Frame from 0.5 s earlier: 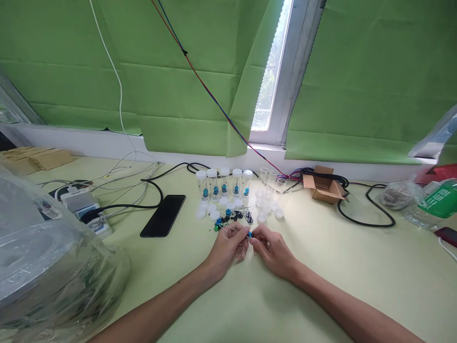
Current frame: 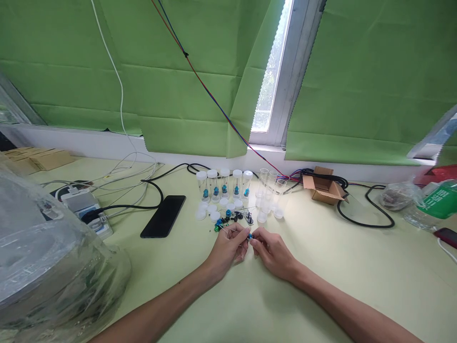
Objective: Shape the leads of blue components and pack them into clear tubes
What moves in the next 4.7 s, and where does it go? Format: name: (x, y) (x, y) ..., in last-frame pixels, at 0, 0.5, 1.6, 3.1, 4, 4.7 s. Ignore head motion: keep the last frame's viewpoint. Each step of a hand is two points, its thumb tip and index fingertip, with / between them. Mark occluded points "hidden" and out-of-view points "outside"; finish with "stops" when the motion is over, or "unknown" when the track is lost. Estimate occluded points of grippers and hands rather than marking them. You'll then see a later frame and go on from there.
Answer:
blue component with metal lead: (251, 236) (250, 231) (244, 235) (245, 235) (251, 244) (259, 242)
left hand: (250, 227)/(246, 239) (252, 230)/(250, 231) (250, 236)/(251, 239) (250, 237)/(250, 235) (254, 248)/(258, 248) (253, 244)/(259, 241)
right hand: (253, 240)/(254, 248) (253, 237)/(253, 244) (255, 234)/(253, 238) (257, 230)/(254, 233) (260, 233)/(257, 236) (266, 227)/(264, 236)

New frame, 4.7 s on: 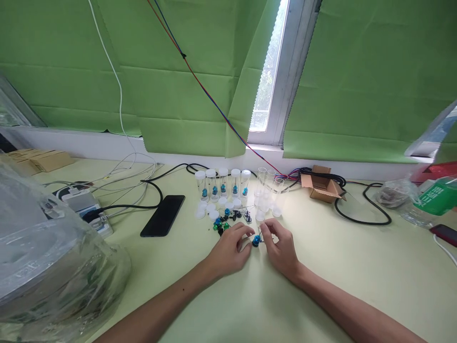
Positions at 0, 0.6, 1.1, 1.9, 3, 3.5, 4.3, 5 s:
blue component with metal lead: (256, 240) (255, 242) (256, 241) (255, 238) (246, 235) (248, 232) (264, 210) (255, 217)
clear plastic tube: (258, 196) (258, 196) (258, 196) (249, 202) (234, 226) (232, 228) (240, 224) (239, 230)
left hand: (251, 242)/(257, 239) (252, 208)/(253, 206) (269, 209)/(263, 200) (259, 203)/(255, 203) (241, 231)/(238, 225) stops
right hand: (264, 225)/(261, 234) (258, 230)/(256, 235) (258, 230)/(254, 235) (262, 227)/(259, 233) (255, 232)/(251, 233) (254, 227)/(252, 233) (284, 192)/(281, 202) (273, 199)/(276, 209)

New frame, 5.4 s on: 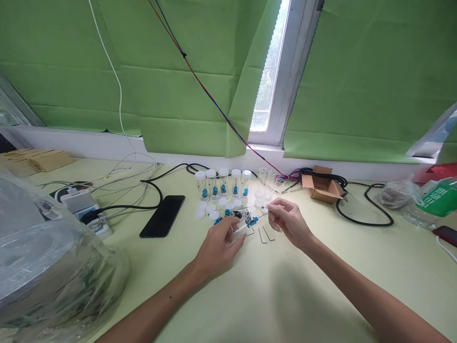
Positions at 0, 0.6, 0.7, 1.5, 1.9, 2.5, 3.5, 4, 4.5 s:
blue component with metal lead: (253, 221) (253, 224) (252, 224) (250, 227) (249, 227) (248, 227) stops

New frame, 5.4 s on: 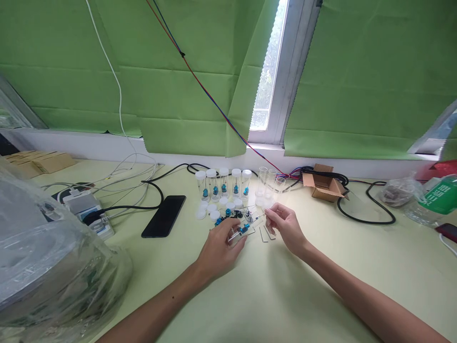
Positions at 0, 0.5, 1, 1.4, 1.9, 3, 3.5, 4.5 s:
blue component with metal lead: (245, 228) (244, 229) (241, 231) (241, 231) (240, 234) (239, 236) (237, 237) (238, 241)
left hand: (244, 236)/(242, 226) (244, 237)/(242, 227) (243, 236)/(241, 227) (243, 237)/(242, 228) (243, 237)/(242, 229) (242, 240)/(241, 235) (241, 240)/(240, 235) (243, 244)/(244, 238)
right hand: (266, 209)/(272, 219) (266, 210)/(271, 220) (264, 212)/(269, 223) (263, 213)/(268, 222) (262, 215)/(267, 225) (259, 216)/(264, 226) (258, 218)/(263, 227) (262, 227)/(264, 232)

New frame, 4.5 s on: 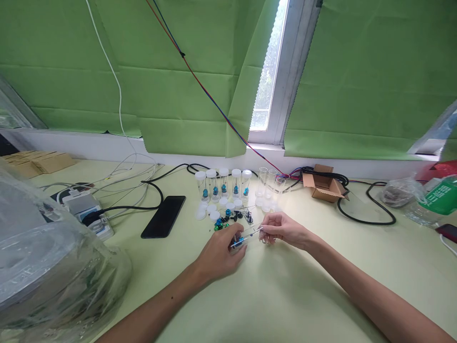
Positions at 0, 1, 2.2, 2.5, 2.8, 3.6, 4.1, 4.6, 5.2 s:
blue component with metal lead: (239, 242) (238, 245) (237, 237) (232, 231) (233, 229) (236, 232) (235, 234) (232, 239) (232, 238)
clear plastic tube: (242, 239) (242, 243) (240, 234) (234, 226) (232, 226) (233, 227) (234, 228) (236, 232) (236, 233)
left hand: (243, 245)/(244, 239) (243, 249)/(246, 241) (244, 239)/(242, 232) (242, 230)/(238, 222) (242, 229)/(236, 226) (246, 235)/(238, 222) (244, 234)/(238, 221) (245, 234)/(243, 227) (243, 236)/(244, 229)
right hand: (262, 228)/(264, 232) (263, 234)/(268, 237) (263, 218)/(264, 227) (257, 225)/(258, 229) (255, 235)/(251, 232) (254, 237)/(249, 233) (255, 235)/(252, 237) (254, 235)/(254, 239) (256, 236)/(255, 240)

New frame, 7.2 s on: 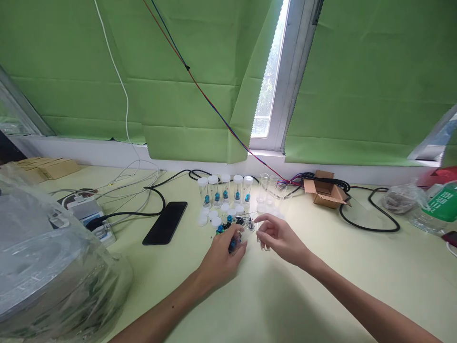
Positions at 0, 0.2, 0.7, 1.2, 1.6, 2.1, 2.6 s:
right hand: (257, 232)/(255, 226) (260, 222)/(263, 218) (268, 214)/(270, 216) (264, 217)/(266, 221) (262, 221)/(264, 225) (261, 223)/(262, 229) (258, 227)/(259, 234)

